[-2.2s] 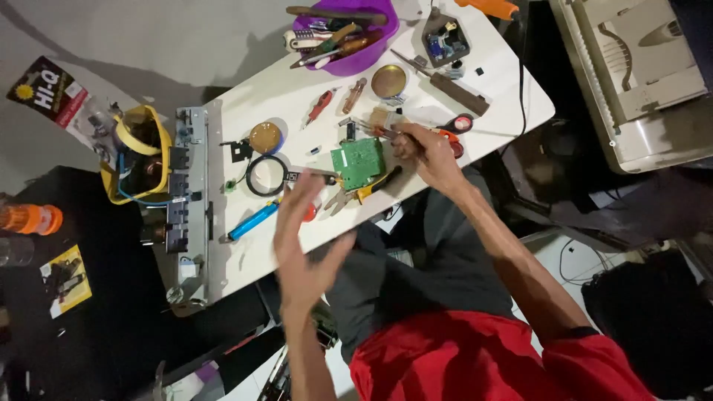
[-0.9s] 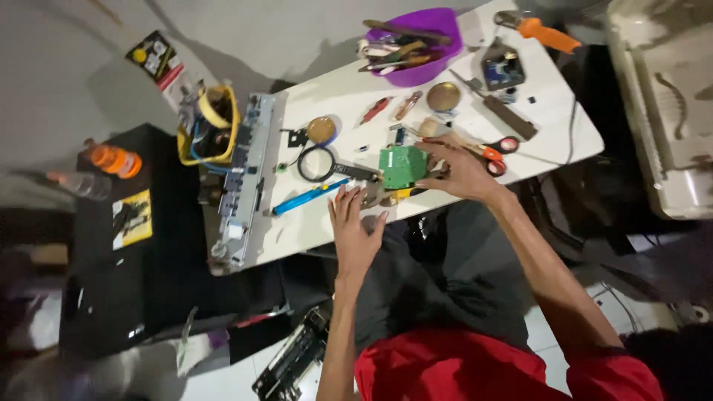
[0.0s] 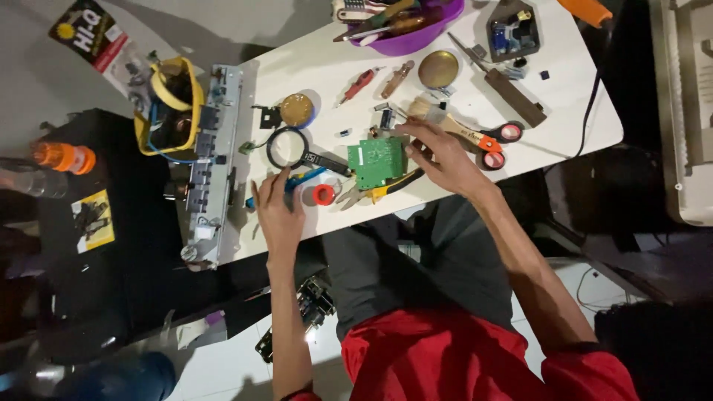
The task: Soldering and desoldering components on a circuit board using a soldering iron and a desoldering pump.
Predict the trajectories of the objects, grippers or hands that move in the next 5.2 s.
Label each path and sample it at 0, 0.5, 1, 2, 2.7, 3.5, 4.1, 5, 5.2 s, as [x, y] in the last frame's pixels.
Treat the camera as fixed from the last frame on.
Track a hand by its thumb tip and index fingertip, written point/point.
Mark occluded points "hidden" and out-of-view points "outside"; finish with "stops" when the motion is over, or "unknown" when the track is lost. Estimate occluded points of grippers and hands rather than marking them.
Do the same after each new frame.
blue desoldering pump: [290, 185] [292, 177] [263, 183] [331, 149] [316, 134] [312, 138] [326, 134] stops
orange soldering iron: [585, 10] [585, 10] [585, 10] outside [591, 81] [480, 108] [468, 112] stops
left hand: [296, 187]/[286, 168] [286, 192]/[280, 176] [254, 183]/[255, 165] [318, 147]/[331, 119] [309, 133]/[312, 128] [304, 140]/[306, 131] [323, 135]/[315, 117] stops
right hand: [407, 145]/[393, 118] [414, 138]/[396, 120] [416, 135]/[400, 121] outside [571, 76]/[535, 93] [466, 104]/[448, 114] [449, 116]/[439, 123] stops

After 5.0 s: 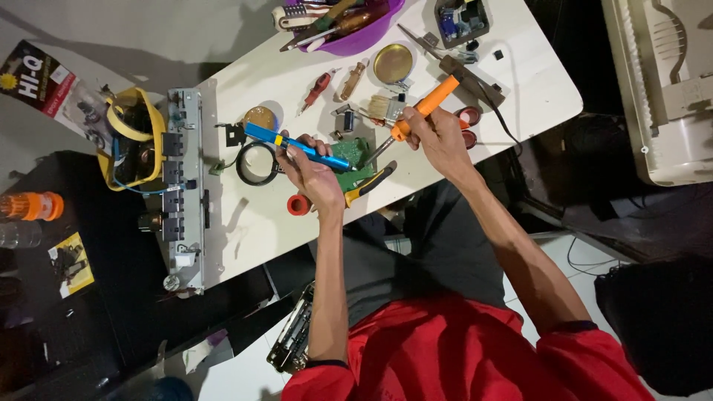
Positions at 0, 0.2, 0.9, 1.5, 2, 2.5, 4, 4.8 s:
blue desoldering pump: [297, 148] [297, 148] [297, 149] [298, 149] [297, 149] [290, 167] [296, 163] [295, 164]
left hand: [293, 148]/[283, 133] [293, 148]/[284, 133] [292, 150]/[281, 136] [292, 150]/[282, 137] [291, 150]/[283, 135] [289, 167]/[272, 157] [290, 166]/[283, 152] [292, 168]/[283, 153]

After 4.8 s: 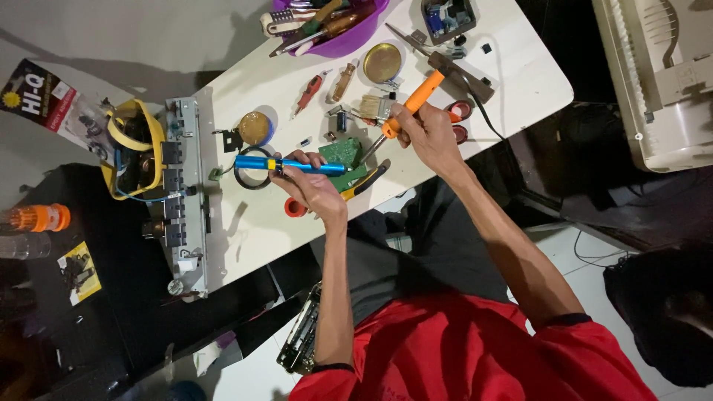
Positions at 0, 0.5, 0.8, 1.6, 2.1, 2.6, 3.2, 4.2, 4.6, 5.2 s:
orange soldering iron: [410, 107] [411, 107] [411, 107] [421, 132] [423, 133] [421, 127] [423, 124] [421, 123] [423, 120] [412, 116]
left hand: [286, 170]/[277, 156] [288, 171]/[276, 158] [282, 176]/[268, 163] [286, 172]/[275, 160] [285, 171]/[276, 159] [284, 172]/[274, 160] [284, 173]/[272, 162] [283, 174]/[266, 164] [283, 176]/[267, 167] [285, 177]/[272, 169]
right hand: [395, 108]/[397, 127] [396, 107]/[397, 126] [398, 109]/[397, 125] [393, 143]/[392, 138] [404, 147]/[403, 132] [401, 143]/[403, 133] [400, 138]/[403, 133] [396, 134]/[401, 133] [397, 129]/[403, 133] [392, 127]/[397, 131]

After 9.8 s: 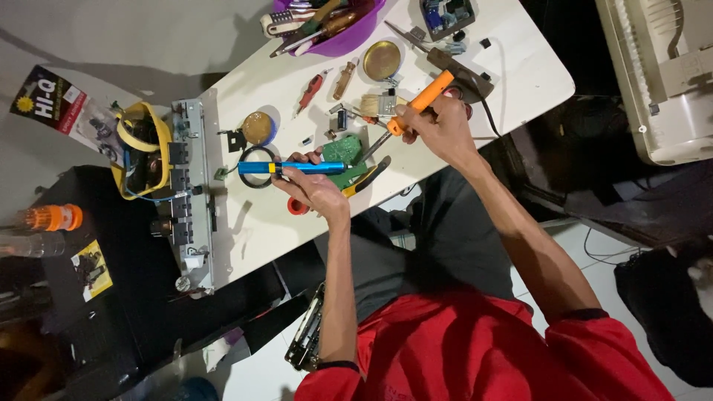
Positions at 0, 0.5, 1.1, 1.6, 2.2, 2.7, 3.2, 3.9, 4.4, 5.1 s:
blue desoldering pump: [291, 168] [292, 166] [292, 167] [134, 217] hidden hidden [166, 247] [221, 229] [263, 208] [245, 204]
orange soldering iron: [417, 106] [414, 107] [413, 108] [414, 108] [566, 175] [557, 146] [443, 108] [426, 108] stops
left hand: [286, 172]/[275, 161] [289, 169]/[276, 159] [290, 169]/[275, 158] [296, 170]/[279, 165] [303, 199]/[271, 180] [276, 192]/[259, 187] [170, 253]/[166, 256] [224, 263]/[213, 262] [261, 237]/[251, 232] [247, 224]/[235, 220]
right hand: [400, 111]/[403, 117] [397, 114]/[400, 119] [394, 115]/[397, 117] [394, 117]/[401, 119] [545, 167]/[540, 191] [536, 139]/[530, 156] [419, 111]/[429, 122] [400, 111]/[408, 124] stops

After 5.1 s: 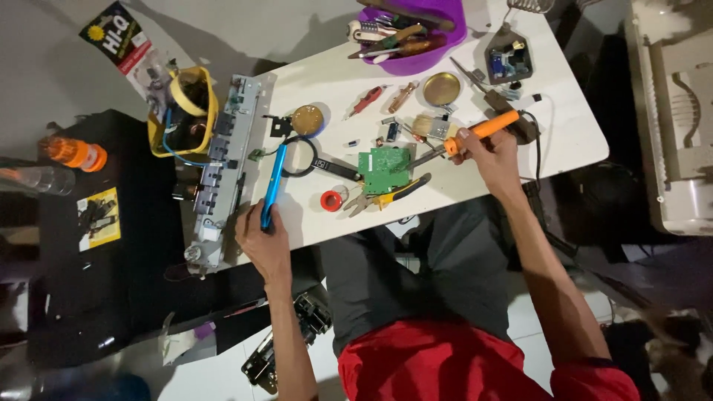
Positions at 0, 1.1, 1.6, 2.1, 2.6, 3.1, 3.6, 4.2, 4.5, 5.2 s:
orange soldering iron: [477, 133] [477, 124] [477, 126] [482, 135] [416, 161] [392, 154] [398, 155] [457, 161] [450, 166] [440, 188]
green circuit board: [384, 169] [384, 169] [384, 169] [384, 169] [382, 172] [378, 171] [381, 166] [425, 155] [414, 167] [391, 169]
right hand: [455, 129]/[458, 146] [462, 122]/[461, 136] [466, 122]/[464, 137] [473, 131]/[462, 139] [399, 184]/[400, 163] [385, 198]/[384, 158] [391, 190]/[386, 152] [429, 193]/[445, 147] [426, 199]/[438, 163] [389, 217]/[420, 173]

